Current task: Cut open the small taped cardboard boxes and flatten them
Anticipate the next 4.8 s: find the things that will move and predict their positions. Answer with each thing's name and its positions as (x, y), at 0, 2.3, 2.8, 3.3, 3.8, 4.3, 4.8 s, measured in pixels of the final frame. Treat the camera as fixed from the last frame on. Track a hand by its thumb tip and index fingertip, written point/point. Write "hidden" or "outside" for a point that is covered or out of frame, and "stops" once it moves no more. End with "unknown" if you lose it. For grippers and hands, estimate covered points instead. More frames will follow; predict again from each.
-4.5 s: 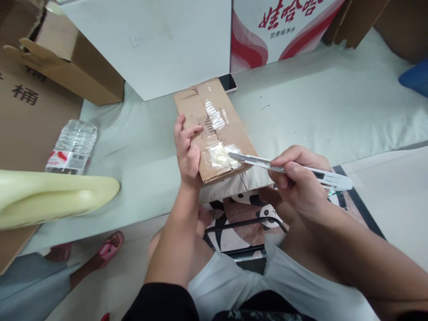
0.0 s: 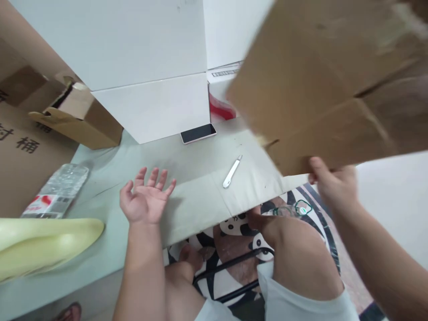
small taped cardboard box: (80, 118) (120, 185) (124, 183) (154, 181) (170, 185) (184, 176) (198, 148)
left hand: (133, 178)/(143, 171) (82, 209)/(79, 202) (114, 190)/(130, 186) (150, 178)/(140, 167) (133, 185)/(138, 173) (142, 182)/(143, 169) (155, 171)/(179, 180)

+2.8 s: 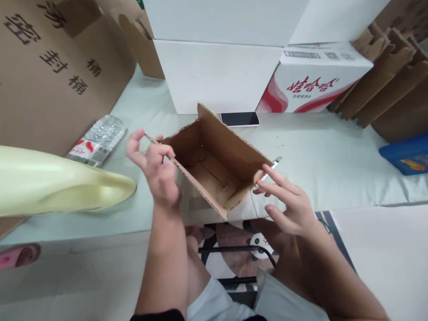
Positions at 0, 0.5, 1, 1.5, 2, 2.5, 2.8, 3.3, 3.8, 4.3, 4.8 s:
white utility knife: (269, 172) (269, 172) (269, 172) (269, 172) (269, 172) (269, 172) (269, 172) (280, 167) (319, 211) (298, 222) (290, 222)
small taped cardboard box: (214, 162) (229, 166) (237, 173) (242, 165) (275, 140) (299, 156) (281, 159) (276, 164) stops
left hand: (173, 160)/(181, 158) (200, 155)/(191, 139) (180, 157)/(184, 146) (189, 156)/(190, 142) (202, 149)/(215, 163) unknown
right hand: (262, 203)/(256, 182) (257, 200)/(253, 184) (266, 183)/(248, 172) (257, 174)/(248, 163) (270, 206)/(260, 178) (274, 193)/(274, 171) (271, 189)/(263, 171) (282, 175)/(283, 173) (301, 206)/(309, 206) (285, 212)/(281, 212) (277, 207)/(273, 206)

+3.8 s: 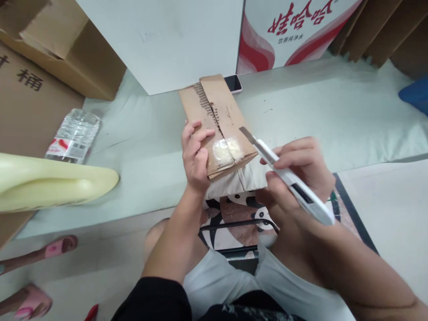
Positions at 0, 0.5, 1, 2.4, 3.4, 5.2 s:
white utility knife: (288, 176) (263, 191) (257, 192) (330, 176) (255, 149) (255, 149)
small taped cardboard box: (217, 125) (220, 126) (221, 126) (218, 126) (203, 111) (219, 124)
left hand: (203, 151)/(214, 135) (204, 151)/(215, 136) (204, 150)/(215, 136) (206, 155)/(213, 133) (174, 150)/(174, 125) (180, 147)/(178, 140)
right hand: (266, 172)/(271, 171) (249, 181)/(239, 182) (242, 178)/(233, 177) (308, 163)/(295, 166) (244, 168)/(232, 147) (267, 138)/(255, 134)

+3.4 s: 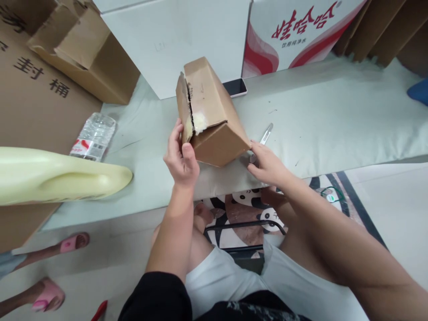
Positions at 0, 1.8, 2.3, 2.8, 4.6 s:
small taped cardboard box: (211, 111) (226, 124) (217, 146) (212, 147) outside
left hand: (186, 145)/(185, 124) (190, 144)/(187, 139) unknown
right hand: (249, 165)/(238, 145) (272, 136)/(260, 132) (280, 133)/(271, 142) (290, 127)/(275, 128) (359, 92)/(356, 98)

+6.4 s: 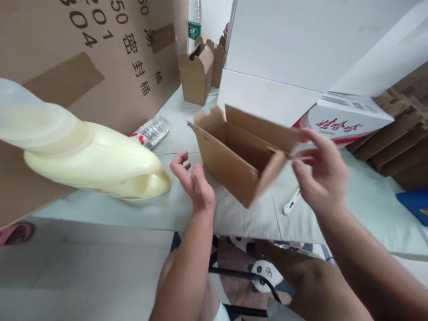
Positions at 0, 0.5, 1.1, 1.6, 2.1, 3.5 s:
white utility knife: (292, 202) (292, 202) (292, 202) (292, 202) (292, 202) (401, 216)
small taped cardboard box: (242, 153) (285, 183) (329, 195) (309, 196) (332, 166) (312, 184)
left hand: (195, 163)/(190, 155) (247, 162)/(241, 151) (264, 168)/(252, 159) (250, 166)/(248, 158) (257, 174)/(252, 187) (294, 201)/(288, 193)
right hand: (286, 158)/(296, 128) (305, 204)/(296, 186) (311, 212)/(327, 197) (332, 201)/(306, 190) (332, 222)/(321, 191) (387, 220)/(365, 202)

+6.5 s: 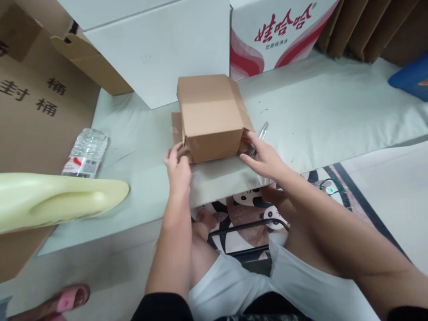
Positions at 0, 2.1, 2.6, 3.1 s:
small taped cardboard box: (211, 118) (204, 121) outside outside
left hand: (187, 157)/(185, 147) (146, 145)/(166, 135) (152, 149)/(159, 147) (142, 151)/(150, 146)
right hand: (240, 156)/(235, 133) (268, 141)/(260, 143) outside (395, 23)/(403, 7)

